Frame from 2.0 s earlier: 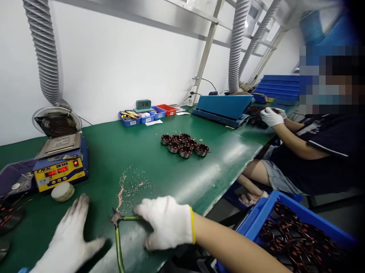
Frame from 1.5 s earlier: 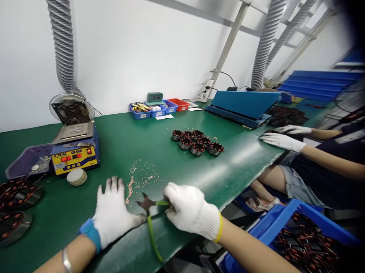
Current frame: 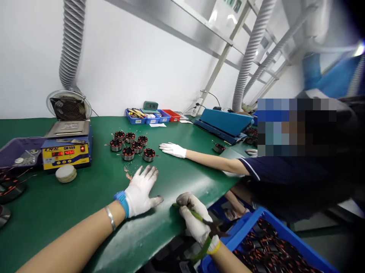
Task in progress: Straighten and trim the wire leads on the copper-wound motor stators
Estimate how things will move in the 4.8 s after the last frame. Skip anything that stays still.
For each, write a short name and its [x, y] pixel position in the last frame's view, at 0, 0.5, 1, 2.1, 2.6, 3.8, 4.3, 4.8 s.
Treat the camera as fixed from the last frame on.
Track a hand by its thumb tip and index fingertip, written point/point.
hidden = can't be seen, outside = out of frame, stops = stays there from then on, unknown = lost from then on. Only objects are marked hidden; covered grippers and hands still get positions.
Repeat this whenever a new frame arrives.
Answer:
green-handled wire cutters: [208, 230] [90, 194] [83, 185] stops
copper-wound motor stator: [128, 154] [128, 154] [123, 155] [57, 239] [42, 253] [52, 238] [53, 240] [54, 242]
right hand: [183, 207]/[181, 207] [90, 205]/[106, 195] [121, 158]/[120, 150] [82, 225]/[80, 209] [89, 217]/[86, 219] [76, 231]/[73, 225] [75, 232]/[74, 226] [75, 230]/[76, 234]

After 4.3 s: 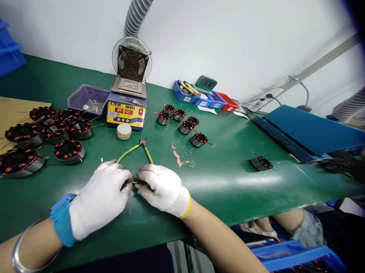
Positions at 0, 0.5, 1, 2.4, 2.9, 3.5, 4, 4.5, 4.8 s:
copper-wound motor stator: [124, 185] [123, 187] [123, 186] [125, 190] [115, 184] [123, 191] [125, 184] stops
left hand: [128, 180]/[128, 188] [128, 179]/[128, 187] [130, 179]/[129, 187] [131, 184]/[131, 191] [120, 182]/[105, 183] [126, 188]/[125, 188] [130, 180]/[130, 185] stops
right hand: [138, 186]/[135, 180] [135, 183]/[134, 186] [134, 182]/[133, 183] [137, 187]/[135, 190] [135, 183]/[135, 183] [134, 188]/[132, 188] [136, 181]/[135, 181] stops

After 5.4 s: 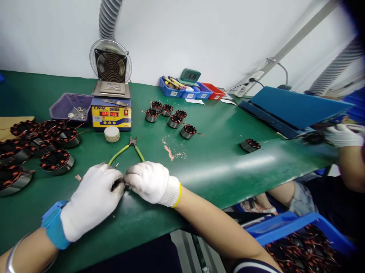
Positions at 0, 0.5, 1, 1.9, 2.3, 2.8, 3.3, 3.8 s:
copper-wound motor stator: [116, 184] [116, 185] [117, 186] [116, 186] [113, 192] [113, 182] stops
left hand: [121, 180]/[119, 188] [121, 181]/[120, 189] [122, 181]/[121, 189] [122, 182]/[120, 190] [121, 190]/[119, 198] [118, 177]/[119, 181] [120, 176]/[122, 180] [121, 177]/[121, 183]
right hand: [128, 184]/[124, 181] [130, 185]/[126, 179] [129, 185]/[128, 177] [132, 186]/[129, 184] [138, 170]/[141, 173] [125, 179]/[122, 176] [124, 177]/[124, 178] [128, 182]/[123, 175]

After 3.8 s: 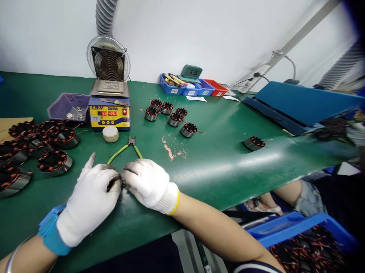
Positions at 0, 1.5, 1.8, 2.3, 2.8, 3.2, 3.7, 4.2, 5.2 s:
copper-wound motor stator: [112, 184] [114, 188] [113, 187] [115, 188] [116, 190] [118, 194] [99, 198] [108, 189] [108, 188]
left hand: [119, 178]/[119, 183] [121, 181]/[121, 187] [120, 181]/[120, 187] [120, 181]/[121, 189] [120, 181]/[122, 189] [124, 185]/[125, 193] [107, 174]/[91, 177] [108, 189]/[110, 188] [110, 186]/[115, 193]
right hand: [126, 182]/[121, 175] [125, 183]/[124, 185] [129, 185]/[124, 180] [127, 186]/[127, 177] [126, 186]/[126, 185] [132, 190]/[130, 195] [134, 180]/[133, 181] [119, 192]/[118, 182] [113, 181]/[118, 195]

